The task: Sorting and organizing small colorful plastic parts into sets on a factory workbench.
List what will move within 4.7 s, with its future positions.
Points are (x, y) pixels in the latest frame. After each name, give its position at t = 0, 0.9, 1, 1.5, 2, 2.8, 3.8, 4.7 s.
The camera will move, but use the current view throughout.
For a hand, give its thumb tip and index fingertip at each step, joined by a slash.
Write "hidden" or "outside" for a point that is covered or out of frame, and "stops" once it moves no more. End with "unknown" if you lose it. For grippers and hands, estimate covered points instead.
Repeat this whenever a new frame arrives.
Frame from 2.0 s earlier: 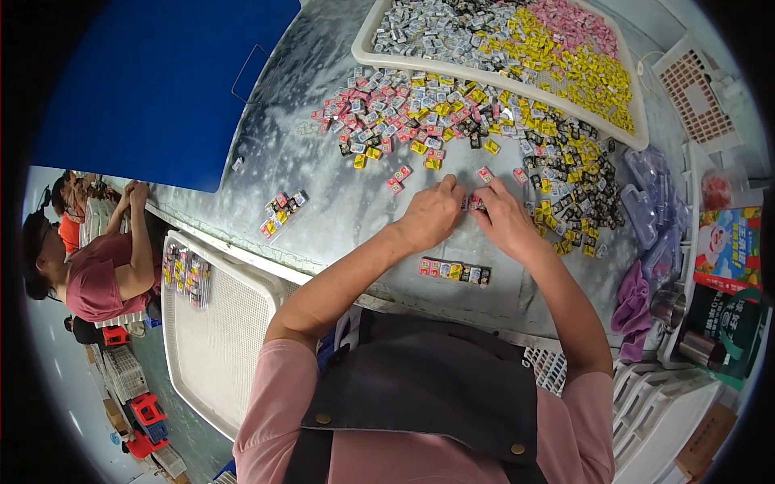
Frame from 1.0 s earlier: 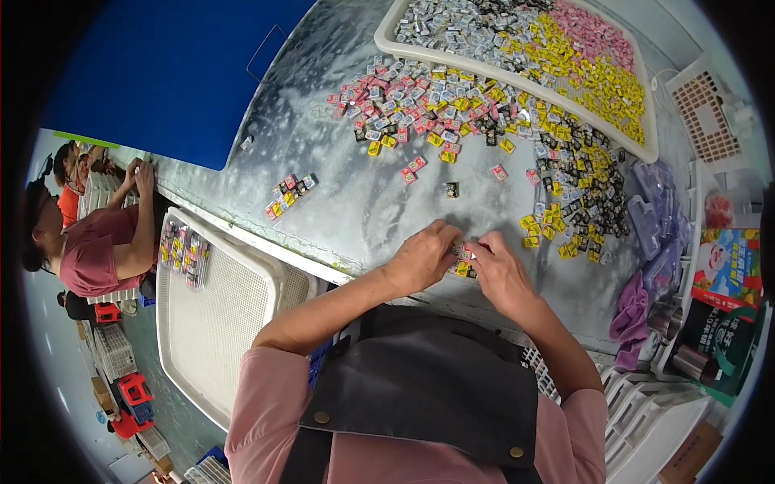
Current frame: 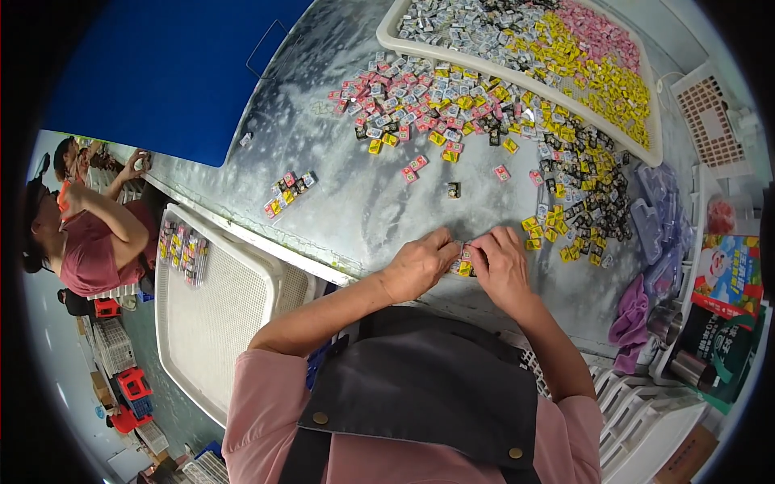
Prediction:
clear blister tray filled with colorful pieces: (463, 267) (463, 267) (463, 267) (463, 267) (463, 267) (463, 267) (463, 267) (323, 225)
short row of pink and black pieces: (466, 252) (469, 250) (469, 250) (470, 250) (470, 250) (470, 250) (470, 250) (350, 196)
left hand: (452, 262)/(457, 253) (454, 271)/(463, 254) (455, 273)/(462, 255) (457, 287)/(465, 244) (438, 289)/(443, 242) (480, 285)/(494, 248) (456, 267)/(458, 229) (321, 221)/(327, 221)
right hand: (473, 248)/(477, 245) (479, 274)/(481, 259) (474, 277)/(476, 258) (468, 302)/(483, 257) (470, 310)/(489, 261) (501, 282)/(504, 267) (517, 269)/(516, 262) (411, 193)/(414, 198)

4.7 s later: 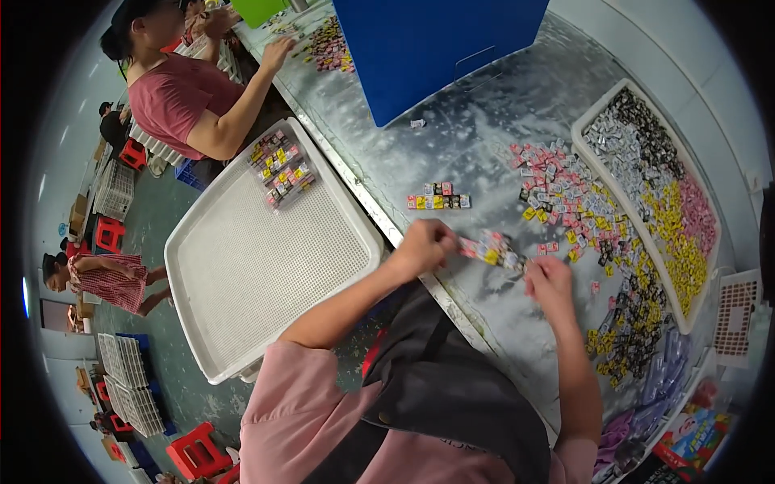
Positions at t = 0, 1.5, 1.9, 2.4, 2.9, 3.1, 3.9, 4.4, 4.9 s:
clear blister tray filled with colorful pieces: (489, 254) (442, 203) stops
short row of pink and black pieces: (495, 240) (437, 188) stops
left hand: (449, 241)/(450, 244) (461, 233)/(457, 223) (491, 268)/(488, 258) (490, 274)/(490, 265) stops
right hand: (528, 264)/(527, 269) (638, 374)/(643, 373) (636, 390)/(642, 387) (638, 381)/(641, 384) (632, 383)/(639, 390) stops

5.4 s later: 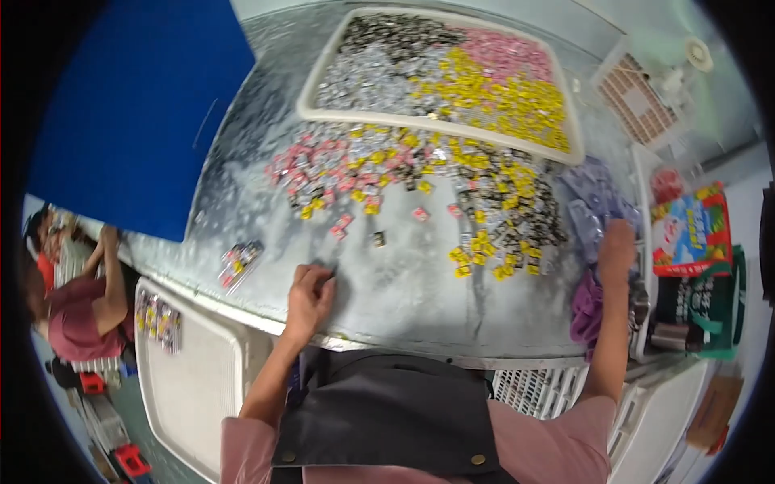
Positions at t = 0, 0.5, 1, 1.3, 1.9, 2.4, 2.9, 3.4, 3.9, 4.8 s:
clear plastic blister tray: (599, 246) (401, 298) stops
small pink piece: (419, 214) (419, 214) (412, 219) (393, 227) hidden hidden hidden hidden hidden hidden
left hand: (329, 281)/(327, 275) (335, 277)/(332, 267) (382, 243)/(367, 212) (384, 234)/(372, 209) (380, 234)/(373, 209) (396, 226)/(394, 206) (371, 225)/(373, 203) (386, 231)/(386, 211) (379, 226)/(386, 204) (391, 233)/(391, 214)
right hand: (610, 228)/(610, 227) (428, 317)/(422, 310) (415, 231)/(411, 214) (453, 179)/(462, 155) (433, 220)/(429, 200) (418, 222)/(413, 208) (417, 228)/(416, 211) (408, 229)/(411, 213) (410, 227)/(409, 216) (427, 228)/(423, 208)

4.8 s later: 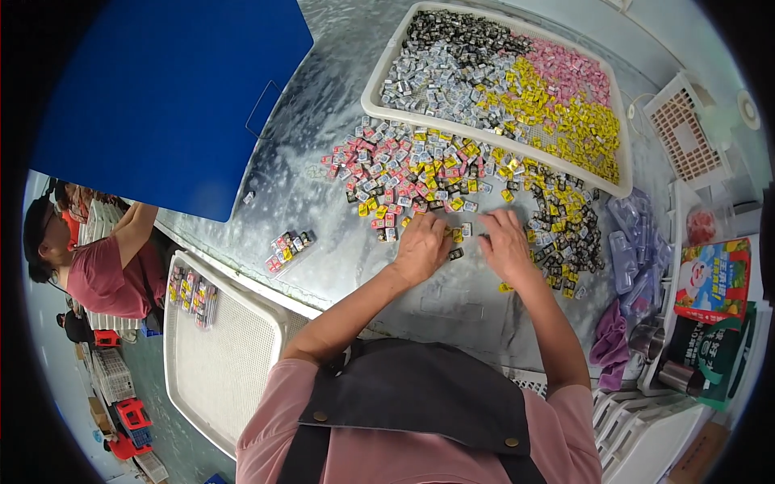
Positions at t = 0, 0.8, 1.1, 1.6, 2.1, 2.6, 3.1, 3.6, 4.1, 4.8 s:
left hand: (443, 239)/(447, 221) (457, 238)/(461, 218) (462, 239)/(470, 222) (455, 263)/(452, 249) (436, 239)/(432, 217) (438, 244)/(436, 223) (442, 243)/(436, 221) (452, 242)/(457, 220) (452, 249)/(458, 231) (452, 250)/(457, 235)
right hand: (479, 240)/(478, 220) (481, 243)/(485, 229) (480, 241)/(481, 224) (485, 250)/(493, 239) (500, 231)/(498, 216) (495, 251)/(505, 235) (498, 248)/(503, 231) (479, 245)/(481, 221) (477, 252)/(475, 234) (471, 256)/(471, 239)

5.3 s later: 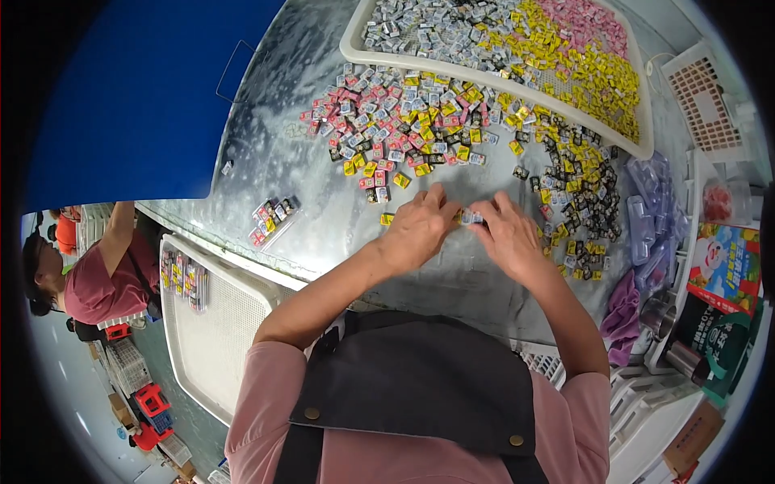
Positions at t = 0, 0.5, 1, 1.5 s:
row of yellow, grey, black and pink pieces: (467, 217) (455, 279) stops
left hand: (450, 225)/(457, 207) (441, 282)/(447, 263) (437, 283)/(444, 261) (429, 288)/(444, 268)
right hand: (475, 227)/(476, 210) (465, 287)/(461, 265) (468, 288)/(469, 272) (472, 285)/(480, 273)

